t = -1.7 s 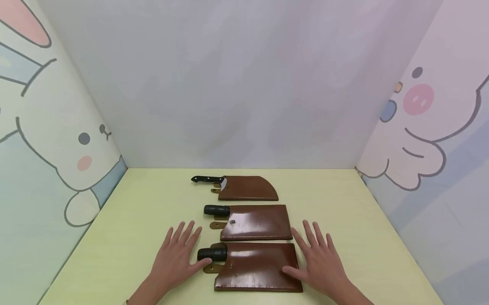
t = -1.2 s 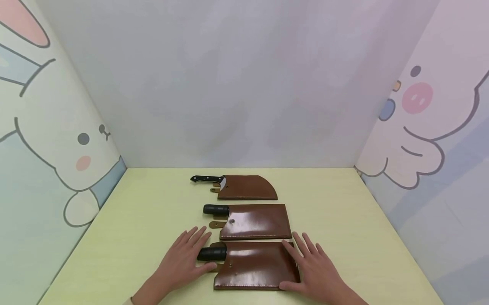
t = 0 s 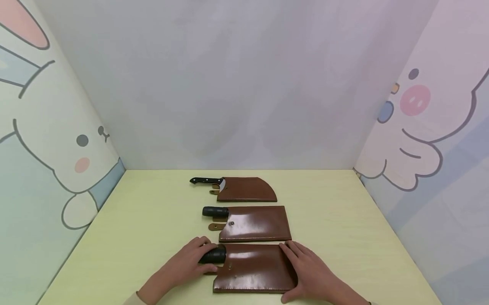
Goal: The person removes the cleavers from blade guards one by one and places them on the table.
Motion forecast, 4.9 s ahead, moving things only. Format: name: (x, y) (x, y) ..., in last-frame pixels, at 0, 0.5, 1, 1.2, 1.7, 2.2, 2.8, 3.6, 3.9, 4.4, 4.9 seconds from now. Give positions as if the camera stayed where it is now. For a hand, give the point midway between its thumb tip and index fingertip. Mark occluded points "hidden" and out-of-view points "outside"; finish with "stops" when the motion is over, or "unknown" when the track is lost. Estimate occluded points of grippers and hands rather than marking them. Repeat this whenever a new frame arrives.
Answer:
large black cleaver: (216, 255) (216, 255) (215, 249) (214, 245) (214, 241) (215, 240) (215, 242) (215, 245) stops
large brown leather blade guard: (258, 269) (256, 270) (255, 265) (255, 261) (255, 257) (258, 255) (260, 255) (261, 258) (263, 256) (266, 256) (271, 254)
left hand: (217, 263) (216, 262) (213, 257) (213, 253) (210, 247) (206, 243) (204, 243) (197, 242) (195, 241) (192, 240) (187, 240)
right hand: (281, 275) (280, 274) (280, 271) (281, 267) (283, 263) (286, 261) (288, 262) (289, 263) (291, 262) (294, 261) (299, 261)

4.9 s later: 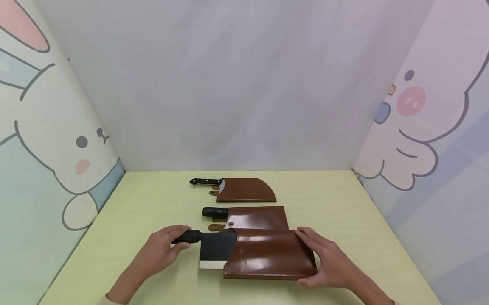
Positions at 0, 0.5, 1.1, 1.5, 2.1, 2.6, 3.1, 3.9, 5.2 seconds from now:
large black cleaver: (212, 246) (209, 246) (205, 248) (202, 251) (195, 256) (194, 263) (193, 268) stops
large brown leather blade guard: (270, 254) (277, 252) (281, 253) (284, 256) (298, 260) (303, 268) (302, 272) stops
left hand: (187, 241) (180, 240) (175, 243) (171, 246) (161, 253) (161, 260) (161, 264) (161, 266) (195, 218)
right hand: (298, 260) (303, 259) (309, 261) (313, 262) (328, 268) (332, 274) (331, 276) (329, 279) (303, 229)

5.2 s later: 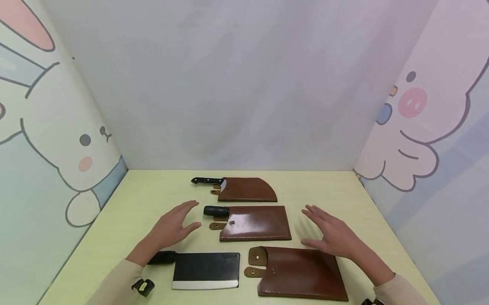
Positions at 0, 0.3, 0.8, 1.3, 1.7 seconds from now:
left hand: (196, 217) (207, 212) (214, 212) stops
right hand: (304, 229) (292, 222) (279, 225) (275, 227) (274, 227)

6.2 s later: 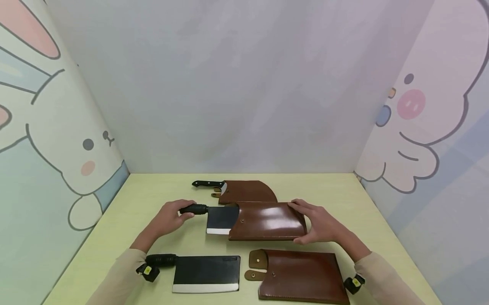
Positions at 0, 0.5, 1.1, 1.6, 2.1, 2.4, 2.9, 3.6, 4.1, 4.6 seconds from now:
medium black cleaver: (217, 217) (215, 217) (213, 217) (208, 217) (204, 219) (203, 220) (202, 225) stops
medium brown leather blade guard: (269, 221) (272, 221) (276, 221) (281, 219) (288, 220) (290, 222) (292, 226) (291, 228) (286, 229) (286, 229)
left hand: (193, 211) (187, 212) (182, 212) (175, 212) (170, 214) (170, 215) (169, 218) (169, 222) (169, 223) (177, 211)
right hand: (292, 224) (296, 224) (300, 224) (305, 224) (312, 225) (315, 226) (314, 230) (314, 231) (313, 233) (312, 222)

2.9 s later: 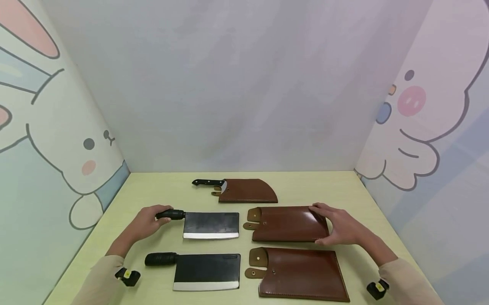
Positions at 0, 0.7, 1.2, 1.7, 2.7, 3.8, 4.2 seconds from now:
left hand: (169, 217) (169, 220) (169, 221) (177, 209) (198, 183) (201, 184) (202, 183)
right hand: (313, 228) (313, 229) (313, 231) (312, 220) (271, 190) (263, 196) (264, 194)

